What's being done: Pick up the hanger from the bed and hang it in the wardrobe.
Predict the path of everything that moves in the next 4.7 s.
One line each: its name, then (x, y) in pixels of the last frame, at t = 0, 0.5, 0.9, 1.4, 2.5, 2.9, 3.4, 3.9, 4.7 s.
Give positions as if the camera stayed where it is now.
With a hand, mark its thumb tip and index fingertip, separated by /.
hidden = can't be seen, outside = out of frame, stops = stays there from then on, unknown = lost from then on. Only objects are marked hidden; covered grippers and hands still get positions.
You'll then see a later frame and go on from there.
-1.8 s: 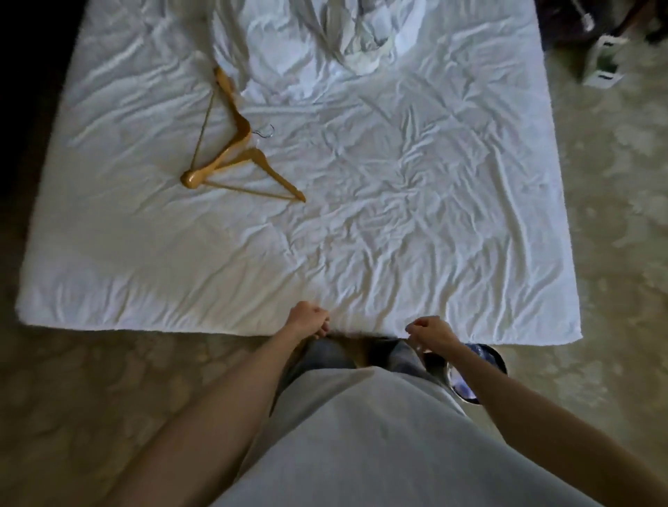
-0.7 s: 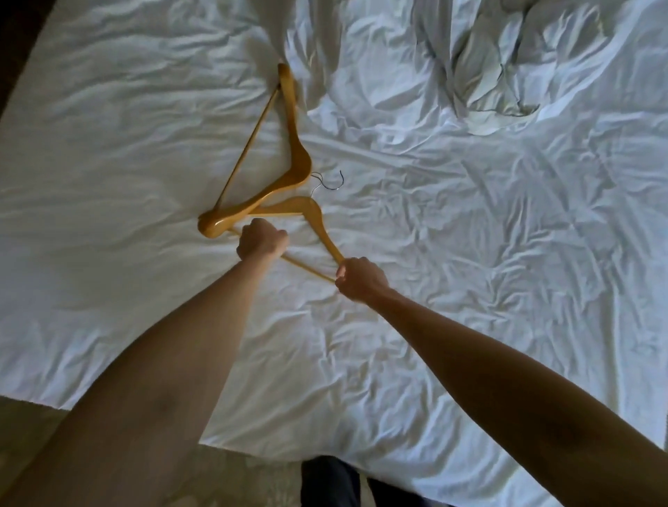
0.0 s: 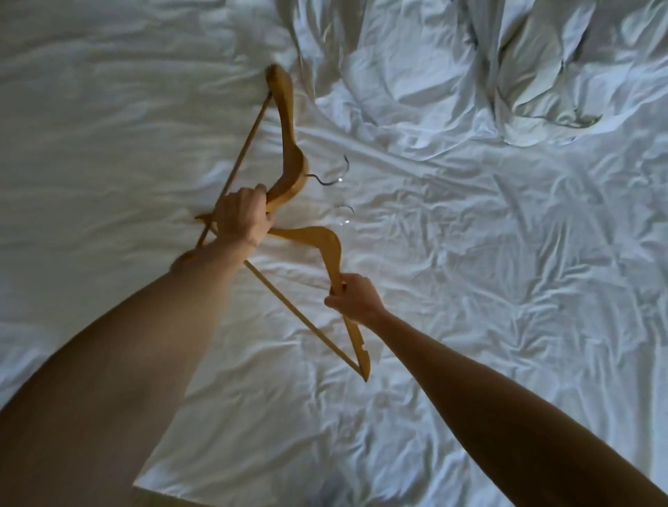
wide-shouldered wooden hanger: (291, 169) (206, 376) outside hidden hidden hidden hidden hidden hidden
slim wooden hanger: (327, 243) (355, 382) outside hidden hidden hidden hidden hidden hidden
left hand: (273, 207)/(260, 200) (239, 367)/(238, 402) outside unknown
right hand: (330, 303)/(333, 300) (349, 429)/(344, 419) outside unknown

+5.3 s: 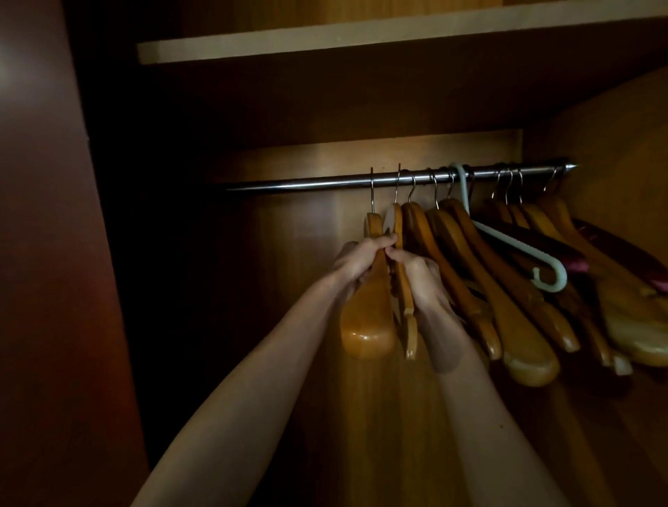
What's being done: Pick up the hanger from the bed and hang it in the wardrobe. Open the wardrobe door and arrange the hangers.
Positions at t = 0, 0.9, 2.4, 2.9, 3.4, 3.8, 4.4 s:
wide-shouldered wooden hanger: (373, 272) (384, 308) outside outside outside outside hidden
slim wooden hanger: (400, 256) (402, 275) hidden hidden (443, 365) (443, 365) hidden
dark red sliding wardrobe door: (52, 282) (52, 282) hidden hidden outside outside outside
left hand: (398, 234)/(395, 259) (378, 282)/(390, 301) unknown
right hand: (390, 248)/(381, 253) (415, 300)/(413, 302) unknown

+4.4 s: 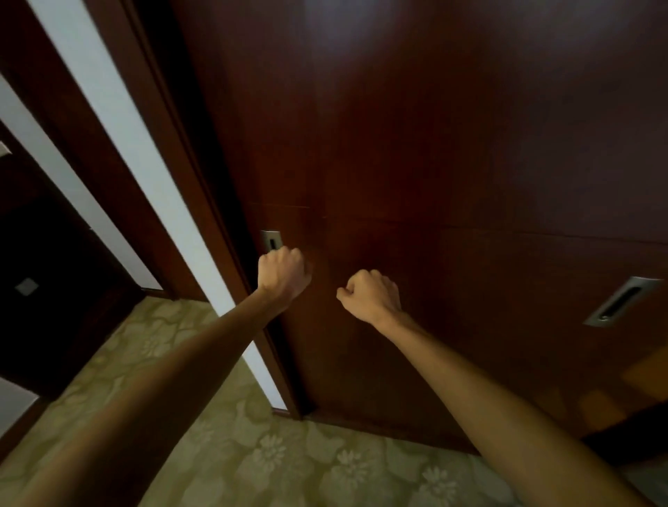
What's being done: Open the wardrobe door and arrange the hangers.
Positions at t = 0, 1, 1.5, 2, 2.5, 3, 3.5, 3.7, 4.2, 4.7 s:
dark red sliding wardrobe door: (271, 188) (317, 194) (351, 190) (401, 186) (457, 193) (503, 190) (531, 190) (543, 190) (568, 170) (664, 60)
left hand: (305, 257)/(292, 268) (289, 249)/(276, 249) (336, 253)/(322, 251) (392, 258)/(375, 259) (446, 267)/(424, 265) (479, 279)/(467, 269) (509, 282)/(496, 273) (513, 276)/(509, 273) (512, 270)/(515, 273) (502, 124)/(492, 132)
right hand: (340, 287)/(353, 304) (329, 255)/(339, 276) (358, 258)/(369, 281) (421, 266)/(435, 292) (483, 273)/(500, 302) (518, 278)/(541, 302) (524, 284)/(547, 303) (532, 287)/(549, 299) (533, 280)/(537, 285) (519, 150)/(520, 161)

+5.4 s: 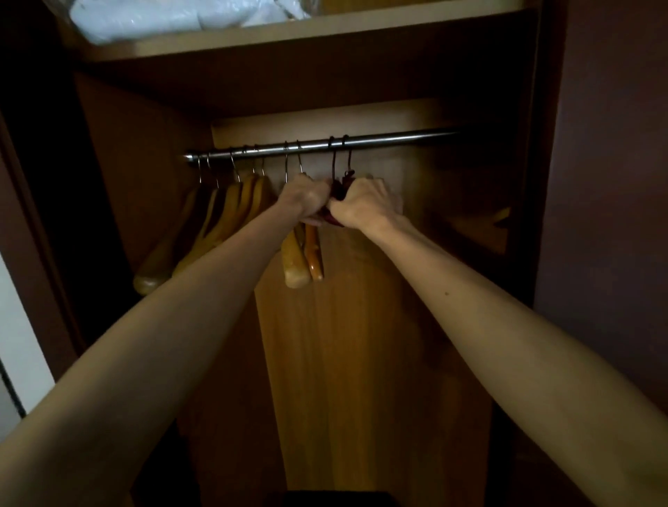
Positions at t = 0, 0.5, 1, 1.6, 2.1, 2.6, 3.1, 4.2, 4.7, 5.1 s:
red padded satin hanger: (332, 199) (335, 201) (340, 176) (364, 239) (335, 404) (306, 484) (360, 473) (406, 316) (366, 203) (373, 199)
red padded satin hanger: (348, 188) (347, 194) (352, 171) (376, 236) (355, 416) outside (338, 475) (366, 305) (334, 195) (347, 196)
left hand: (329, 178)/(326, 195) (350, 184)/(353, 195) (358, 164)/(366, 172) (385, 227)/(393, 237) (369, 406)/(353, 410) outside (330, 476)/(328, 496) (376, 274)/(369, 284) (347, 171)/(341, 182) (349, 173)/(349, 182)
right hand: (326, 199)/(346, 202) (337, 216)/(358, 191) (345, 185)/(356, 171) (371, 257)/(380, 246) (392, 464)/(381, 405) outside/(370, 444) outside (375, 294)/(382, 300) (344, 182)/(348, 185) (354, 183)/(356, 191)

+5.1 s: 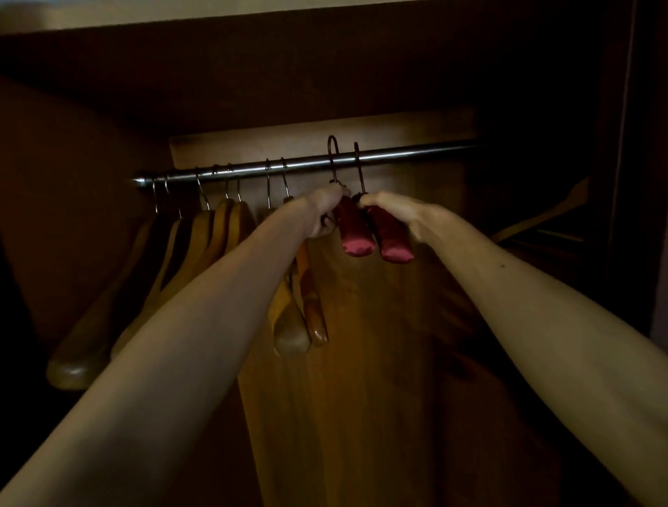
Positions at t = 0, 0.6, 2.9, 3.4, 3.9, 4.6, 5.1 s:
red padded satin hanger: (384, 225) (404, 228) stops
red padded satin hanger: (351, 222) (367, 230) stops
pale wide wooden hanger: (284, 298) (284, 298) outside outside outside (368, 358) (324, 252)
reddish-brown wooden hanger: (308, 282) (308, 282) outside outside outside (346, 433) (269, 257)
left hand: (348, 194)/(348, 205) (310, 189)/(300, 197) outside outside/(302, 499) outside (325, 316)/(322, 323) (299, 204)/(298, 220)
right hand: (358, 206)/(360, 215) (363, 188)/(376, 198) unknown

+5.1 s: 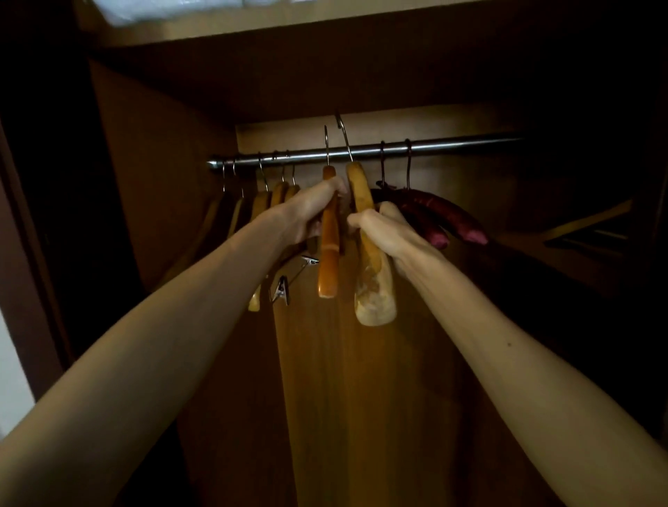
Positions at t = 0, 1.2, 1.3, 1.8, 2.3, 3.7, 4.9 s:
reddish-brown wooden hanger: (329, 225) (320, 248) stops
wooden hanger with metal clips: (289, 199) (289, 199) (289, 199) (296, 230) (303, 230) (392, 476) (298, 392)
slim notched wooden hanger: (277, 199) (277, 199) (277, 199) (281, 229) (289, 229) (402, 460) (350, 392)
left hand: (349, 189)/(347, 203) (290, 199)/(277, 204) (281, 211)/(264, 213) (315, 219)/(285, 219) (320, 214)/(299, 207) (362, 506)/(353, 463) (327, 343)/(319, 341)
right hand: (347, 220)/(362, 214) (324, 203)/(342, 203) (298, 214)/(316, 214) (257, 270)/(286, 246) (277, 247)/(290, 244) outside (314, 385)/(318, 377)

